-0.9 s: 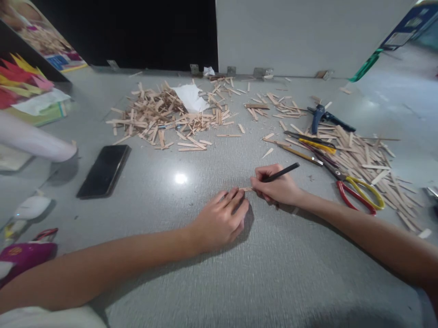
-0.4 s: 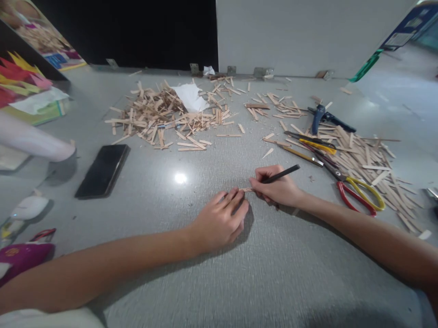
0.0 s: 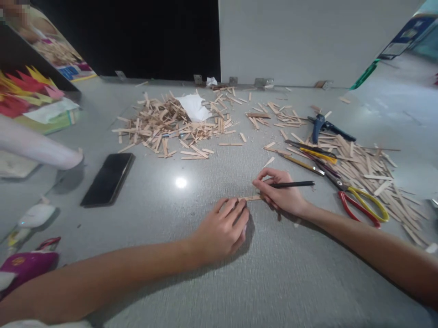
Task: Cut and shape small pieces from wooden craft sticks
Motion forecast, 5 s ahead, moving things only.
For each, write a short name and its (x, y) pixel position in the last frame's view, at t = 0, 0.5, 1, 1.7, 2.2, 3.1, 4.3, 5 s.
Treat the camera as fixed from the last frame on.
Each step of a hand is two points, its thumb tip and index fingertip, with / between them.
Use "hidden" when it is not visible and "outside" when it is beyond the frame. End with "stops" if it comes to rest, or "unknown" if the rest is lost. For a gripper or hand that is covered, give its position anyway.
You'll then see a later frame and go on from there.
black pencil: (289, 184) (225, 154) stops
wooden craft stick: (250, 198) (261, 207) (251, 196) (251, 199) (251, 216) (258, 218) (258, 200) (260, 200)
slim gold craft knife: (300, 163) (300, 163) (300, 163) (293, 167) (287, 167) (313, 179) (302, 177) (302, 179)
left hand: (244, 225)/(248, 212) (244, 227)/(255, 217) (239, 219)/(248, 205) (237, 212)/(249, 201) (236, 206)/(244, 208) (246, 230)/(257, 218) (248, 209)/(254, 198) (252, 221)/(260, 204)
right hand: (249, 183)/(258, 188) (260, 178)/(257, 163) (259, 179)/(254, 172) (300, 169)/(292, 171) (292, 169)/(286, 171) (298, 173)/(294, 162) (288, 174)/(277, 191) (289, 174)/(284, 191)

